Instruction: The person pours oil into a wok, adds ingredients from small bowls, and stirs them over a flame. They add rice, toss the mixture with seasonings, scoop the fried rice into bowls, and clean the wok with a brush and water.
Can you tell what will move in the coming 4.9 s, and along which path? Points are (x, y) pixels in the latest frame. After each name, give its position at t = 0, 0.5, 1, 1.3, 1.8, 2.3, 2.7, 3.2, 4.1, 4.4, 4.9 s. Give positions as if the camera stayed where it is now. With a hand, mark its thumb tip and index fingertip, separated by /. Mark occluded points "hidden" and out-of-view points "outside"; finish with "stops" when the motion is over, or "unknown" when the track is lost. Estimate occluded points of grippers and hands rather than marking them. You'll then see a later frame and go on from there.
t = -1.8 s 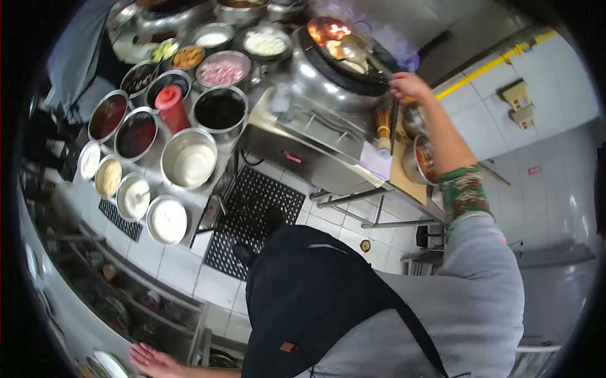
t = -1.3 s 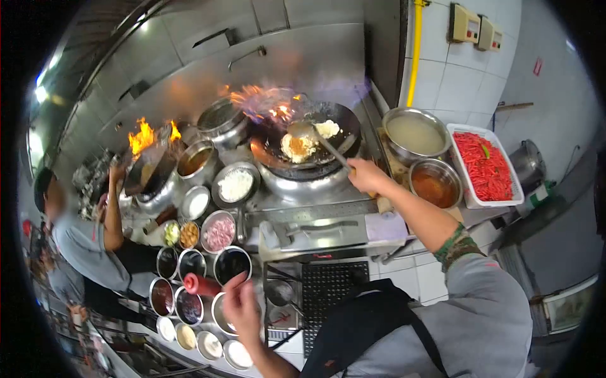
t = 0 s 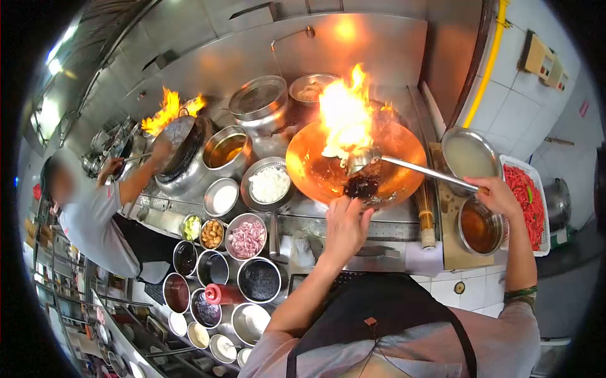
long steel ladle with wooden handle: (417, 168) (411, 159) (381, 160) (394, 155) (385, 165) (392, 158) (437, 166) (439, 168) (379, 200) hidden hidden
large black wok: (355, 161) (353, 157) (353, 142) stops
steel rice bowl: (269, 184) (269, 184) (269, 184) (270, 183) (272, 181) (268, 146) (329, 116) (343, 114) outside outside outside
left hand: (369, 213)/(361, 211) (364, 220)/(358, 216) (300, 180)/(291, 176) (251, 197)/(250, 199) (257, 192)/(261, 192) (247, 161)/(248, 163) (314, 116)/(312, 113) (346, 126)/(346, 121) outside outside outside
right hand: (484, 199)/(469, 182) (472, 198)/(460, 181) (414, 209)/(415, 188) (423, 207)/(424, 184) (417, 213)/(416, 191) (423, 207)/(422, 186) (471, 221)/(469, 198) (473, 227)/(470, 206) (391, 211)/(383, 203) (358, 244)/(359, 235) (349, 240)/(351, 240)

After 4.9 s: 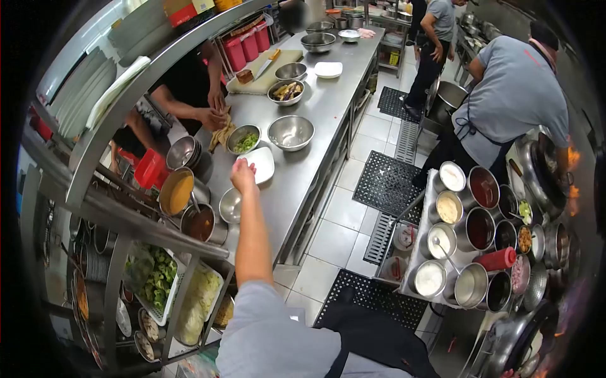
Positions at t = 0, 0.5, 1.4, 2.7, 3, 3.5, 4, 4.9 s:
large black wok: (538, 342) (538, 342) (538, 342) (535, 354) (536, 356) (539, 347) (538, 349) (534, 353)
small steel bowl for chopped greens: (243, 140) (243, 143) (400, 191) (534, 287) stops
left hand: (244, 159)/(243, 159) (236, 151)/(237, 154) (370, 214)/(371, 207) (519, 370)/(523, 366) (530, 370)/(532, 368) (526, 360)/(529, 356) (524, 360)/(526, 355) (512, 367)/(516, 364)

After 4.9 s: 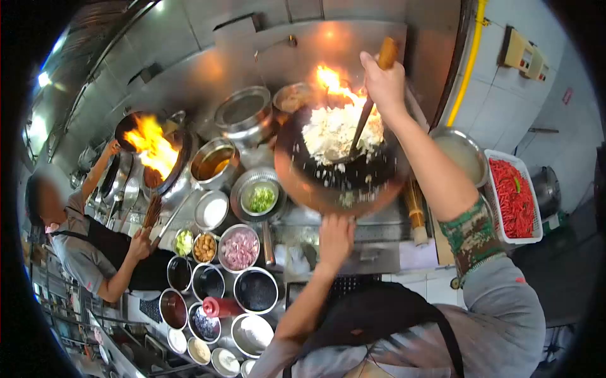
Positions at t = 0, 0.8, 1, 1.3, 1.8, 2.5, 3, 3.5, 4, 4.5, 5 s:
long steel ladle with wooden handle: (365, 113) (354, 110) (355, 95) (362, 99) (376, 103) (368, 123) (380, 101) (360, 109) (386, 113) (387, 110) (378, 87)
large black wok: (341, 161) (339, 149) (339, 149) (339, 149) (341, 148) (342, 153) (337, 148) (338, 149) (344, 172) (339, 159) (336, 149)
left hand: (353, 226)/(349, 222) (353, 287)/(345, 280) (355, 282)/(349, 274) (360, 278)/(356, 271) (359, 203)/(349, 197) (354, 202)/(347, 201) (349, 195)/(342, 191) (350, 202)/(343, 200) (360, 243)/(352, 239) (354, 217)/(348, 216) (325, 186)/(316, 179)
right hand: (363, 56)/(372, 72) (353, 60)/(361, 72) (349, 38)/(357, 48) (353, 41)/(363, 50) (383, 50)/(389, 59) (364, 56)/(372, 67) (392, 41)/(403, 58) (359, 60)/(369, 70) (396, 47)/(407, 62) (393, 46)/(407, 63) (376, 44)/(387, 56)

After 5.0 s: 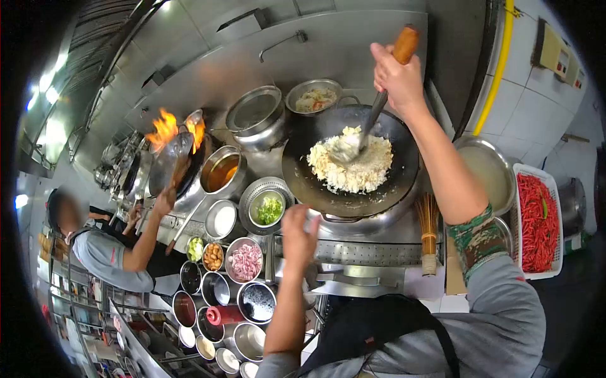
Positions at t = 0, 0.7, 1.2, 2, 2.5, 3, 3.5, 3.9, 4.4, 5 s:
long steel ladle with wooden handle: (377, 107) (370, 117) (383, 93) (363, 136) (362, 147) (361, 156) (359, 155) (346, 134) (396, 131) (370, 139)
large black wok: (350, 162) (350, 162) (350, 162) (350, 162) (350, 162) (350, 162) (350, 162) (350, 162) (352, 180) (349, 169)
small steel bowl for chopped greens: (267, 209) (270, 208) (275, 146) (175, 271) outside outside outside hidden hidden hidden
left hand: (320, 216)/(311, 207) (256, 217)/(253, 218) (257, 166)/(253, 170) (191, 293)/(193, 294) unknown
right hand: (373, 47)/(389, 63) (372, 58)/(381, 68) (439, 19)/(448, 59) (371, 72)/(379, 84) unknown

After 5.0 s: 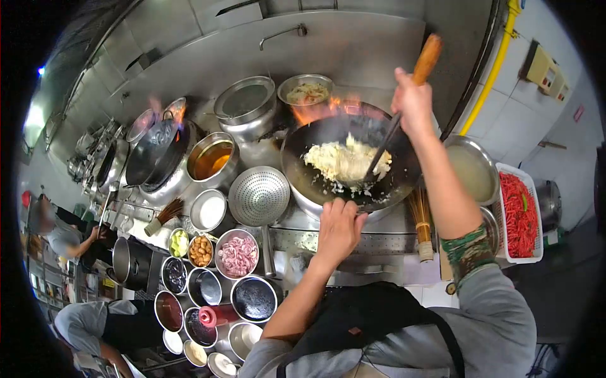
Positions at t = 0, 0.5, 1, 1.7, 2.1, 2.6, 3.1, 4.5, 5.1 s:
long steel ladle with wooden handle: (393, 126) (406, 109) (379, 108) (378, 123) (405, 91) (381, 107) (393, 122) (385, 112) (392, 122)
left hand: (363, 221)/(354, 216) (353, 210)/(346, 207) (360, 212)/(352, 209) (361, 223)/(353, 221) (355, 216)/(346, 212) (359, 208)/(351, 206) (363, 231)/(355, 232) (359, 212)/(352, 213) (361, 227)/(352, 224)
right hand: (401, 69)/(407, 86) (418, 59)/(421, 81) (382, 59)/(387, 74) (377, 59)/(383, 78) (412, 29)/(419, 53) (390, 61)/(393, 77) (398, 63)/(403, 79) (392, 57)/(395, 71) (393, 60)/(397, 76)

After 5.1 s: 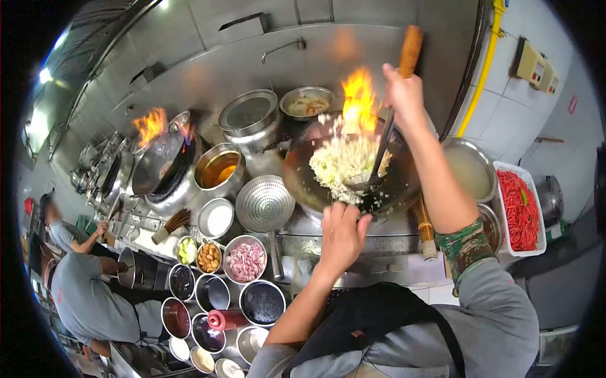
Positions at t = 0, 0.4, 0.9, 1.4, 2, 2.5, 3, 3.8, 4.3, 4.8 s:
long steel ladle with wooden handle: (388, 125) (393, 112) (375, 116) (371, 105) (396, 108) (374, 109) (368, 114) (421, 163) (435, 170) (418, 127)
red squeeze bottle: (226, 319) (226, 319) (226, 319) (226, 317) (225, 319) (224, 318) (204, 324) (294, 184) (296, 189) (196, 309)
left hand: (365, 222)/(357, 220) (360, 224)/(351, 221) (234, 283)/(210, 282) (227, 320)/(210, 333) (228, 311)/(212, 323) (225, 311)/(208, 322) (202, 321)/(171, 321) (329, 178)/(311, 162) (318, 177)/(303, 165) (202, 297)/(175, 296)
right hand: (386, 68)/(390, 83) (393, 55)/(398, 73) (373, 73)/(378, 86) (363, 64)/(369, 78) (396, 63)/(399, 77) (372, 64)/(378, 77) (367, 75)/(373, 91) (435, 132)/(435, 150) (457, 146)/(454, 159) (446, 92)/(446, 105)

